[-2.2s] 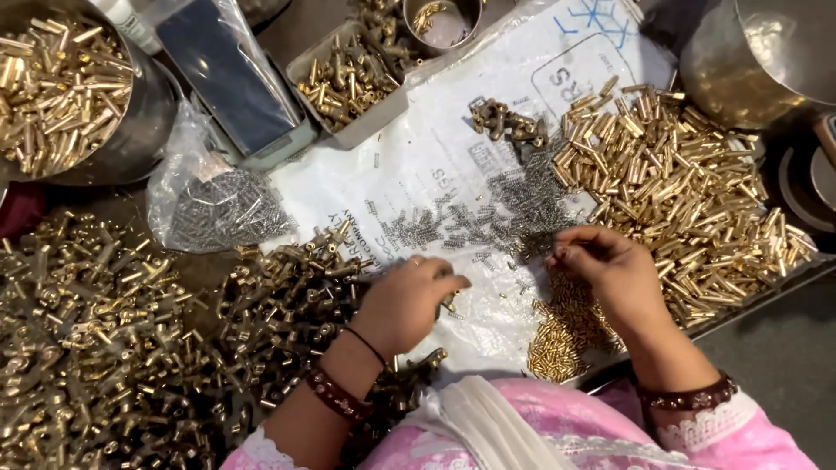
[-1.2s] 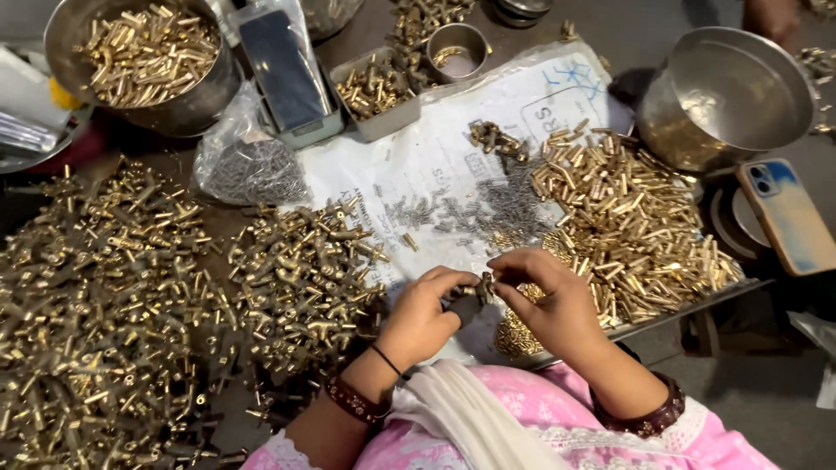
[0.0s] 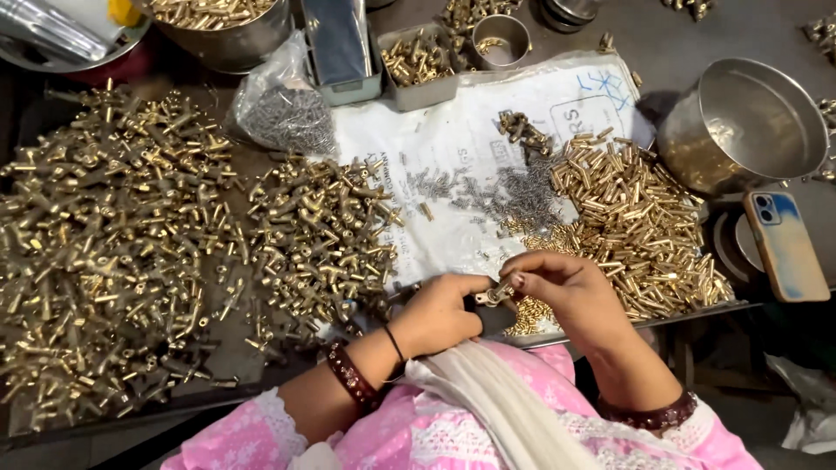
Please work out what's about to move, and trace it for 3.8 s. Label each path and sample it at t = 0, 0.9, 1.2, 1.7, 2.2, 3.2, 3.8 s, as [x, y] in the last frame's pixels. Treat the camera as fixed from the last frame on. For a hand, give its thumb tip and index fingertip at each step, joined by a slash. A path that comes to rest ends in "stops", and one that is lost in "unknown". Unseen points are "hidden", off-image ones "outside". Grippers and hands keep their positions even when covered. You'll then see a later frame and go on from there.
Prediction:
bunch of brass valve fittings: [494, 295] [447, 270] [452, 278] [457, 279] [441, 303] [429, 279] [440, 267]
left hand: [490, 318]/[502, 295] [446, 237]/[460, 278] [446, 248]/[462, 289] [450, 253]/[467, 275] [445, 282]/[447, 301] [444, 260]/[455, 258] [453, 276]/[459, 266]
right hand: [521, 280]/[510, 270] [497, 265]/[484, 255] [501, 264]/[497, 250] [472, 278]/[474, 264] [457, 220]/[453, 204] [546, 136]/[554, 123] [515, 210]/[510, 203]

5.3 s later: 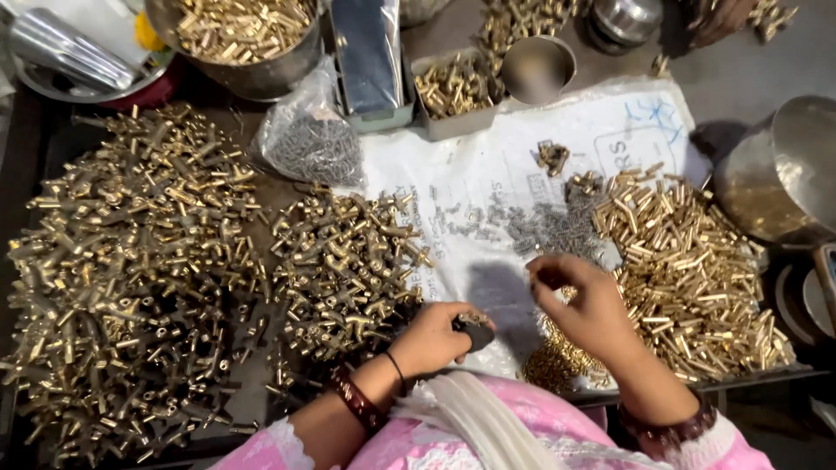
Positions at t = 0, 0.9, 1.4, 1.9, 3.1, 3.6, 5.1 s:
bunch of brass valve fittings: [470, 320] [449, 342] [453, 342] [499, 350] [481, 328] hidden [467, 325]
left hand: [473, 340]/[494, 324] [466, 312]/[478, 328] [469, 310]/[478, 328] [510, 293]/[523, 337] [488, 295]/[505, 304] [490, 310]/[504, 329] [469, 344]/[495, 329]
right hand: [537, 286]/[538, 273] [559, 302]/[556, 290] [525, 309]/[529, 298] [555, 336]/[552, 322] [505, 320]/[511, 308] [549, 142]/[551, 130] [507, 320]/[506, 311]

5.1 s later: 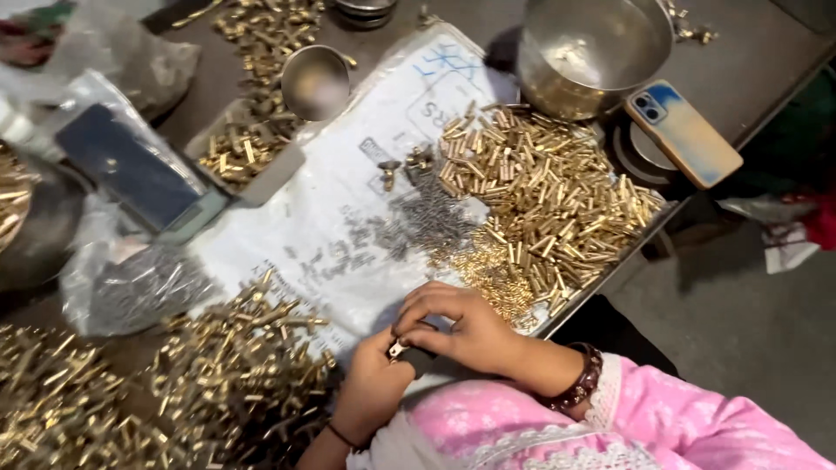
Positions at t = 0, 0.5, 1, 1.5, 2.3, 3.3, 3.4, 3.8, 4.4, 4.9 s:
bunch of brass valve fittings: [397, 349] [402, 346] [401, 359] [420, 330] [441, 373] [405, 346] [406, 348] [422, 354] hidden hidden
bunch of brass valve fittings: hidden hidden hidden hidden [400, 172] [400, 172] [400, 172] [400, 172] [391, 169] [355, 172]
left hand: [407, 364]/[423, 336] [403, 375]/[431, 340] [406, 388]/[431, 352] [428, 345]/[445, 316] [451, 349]/[468, 338] [393, 304]/[417, 316] [394, 306]/[418, 322] [407, 320]/[432, 328] [265, 330]/[242, 298] [293, 314]/[285, 279]
right hand: [409, 337]/[406, 329] [503, 279]/[505, 259] [482, 290]/[473, 266] [503, 285]/[499, 272] [464, 326]/[455, 314] [428, 328]/[415, 320] [422, 334]/[415, 326] [425, 346]/[425, 335] [418, 175]/[412, 161] [389, 183]/[377, 170]

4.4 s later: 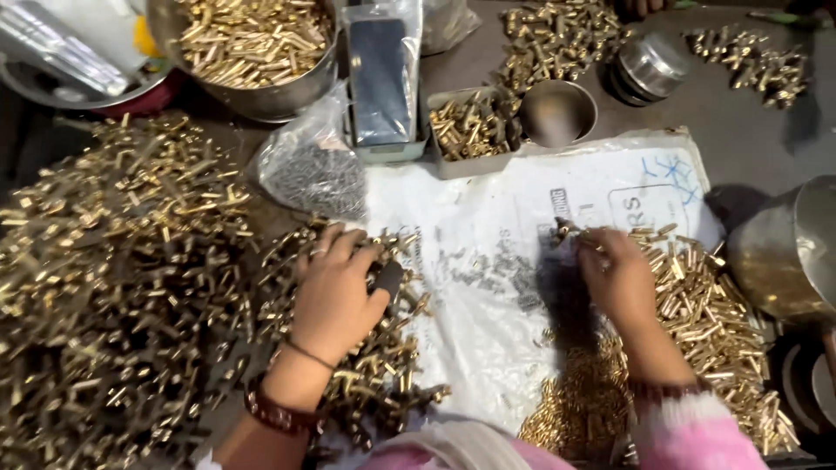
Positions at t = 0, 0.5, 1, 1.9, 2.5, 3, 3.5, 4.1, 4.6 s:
bunch of brass valve fittings: [590, 243] [548, 219] [556, 293] [391, 432] outside outside [485, 451] outside [452, 435]
left hand: [382, 292]/[384, 252] [427, 302]/[442, 269] [409, 384]/[428, 349] [426, 382]/[437, 356] [467, 459]/[484, 433] [450, 425]/[477, 401] [472, 418]/[496, 404] [489, 424]/[498, 426] [453, 353]/[466, 389]
right hand: [583, 253]/[585, 237] [546, 238]/[542, 220] [543, 282]/[539, 262] [534, 364]/[524, 348] [498, 456]/[499, 446] [587, 378]/[593, 368] [551, 395]/[548, 378] [504, 429]/[501, 406] [504, 425]/[505, 412]

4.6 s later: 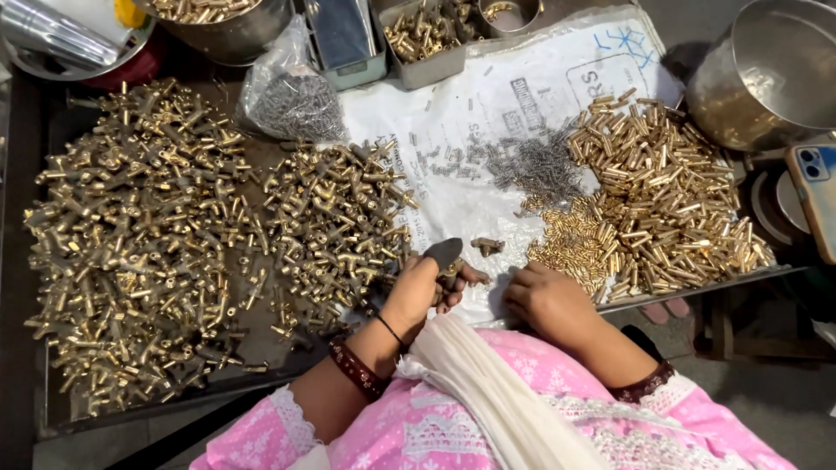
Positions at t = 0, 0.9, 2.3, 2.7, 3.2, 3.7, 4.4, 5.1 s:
bunch of brass valve fittings: [448, 281] [461, 282] [457, 262] [452, 256] [467, 266] [470, 262] [458, 263] [462, 270]
left hand: [450, 247]/[469, 277] [452, 249]/[476, 272] [473, 276]/[477, 259] [469, 270]/[476, 256] [470, 280]/[480, 261] [473, 284]/[493, 262] [474, 277]/[487, 265] [479, 280]/[489, 268]
right hand: [511, 309]/[511, 299] [481, 281]/[479, 265] [564, 236]/[561, 228] [540, 244]/[532, 231] [509, 257]/[506, 247] [568, 200]/[564, 183] [602, 202]/[608, 183] [542, 240]/[538, 230]

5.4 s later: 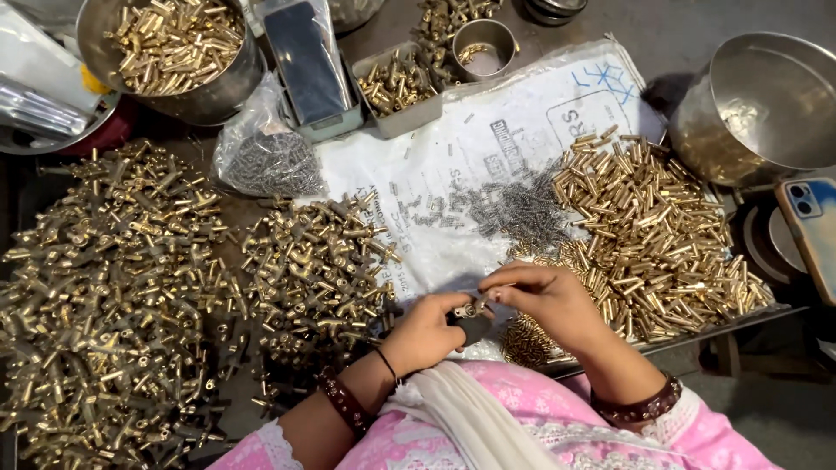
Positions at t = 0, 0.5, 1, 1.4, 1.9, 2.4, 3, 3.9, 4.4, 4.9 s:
bunch of brass valve fittings: [470, 309] [458, 346] [439, 319] [438, 323] [445, 318] [442, 313] [453, 324] [457, 308] [460, 299] [460, 298]
left hand: [468, 333]/[485, 309] [467, 319]/[484, 320] [437, 282]/[453, 310] [433, 282]/[453, 311] [437, 290]/[457, 308] [438, 276]/[459, 306] [446, 294]/[462, 306] [449, 301]/[462, 276] [463, 314]/[468, 284] [469, 315]/[473, 288]
right hand: [497, 295]/[485, 287] [493, 308]/[484, 296] [499, 262]/[501, 253] [502, 272]/[503, 263] [479, 304]/[471, 295] [498, 285]/[489, 275] [467, 318]/[464, 304] [513, 254]/[505, 240] [501, 281]/[494, 270] [536, 238]/[537, 229]

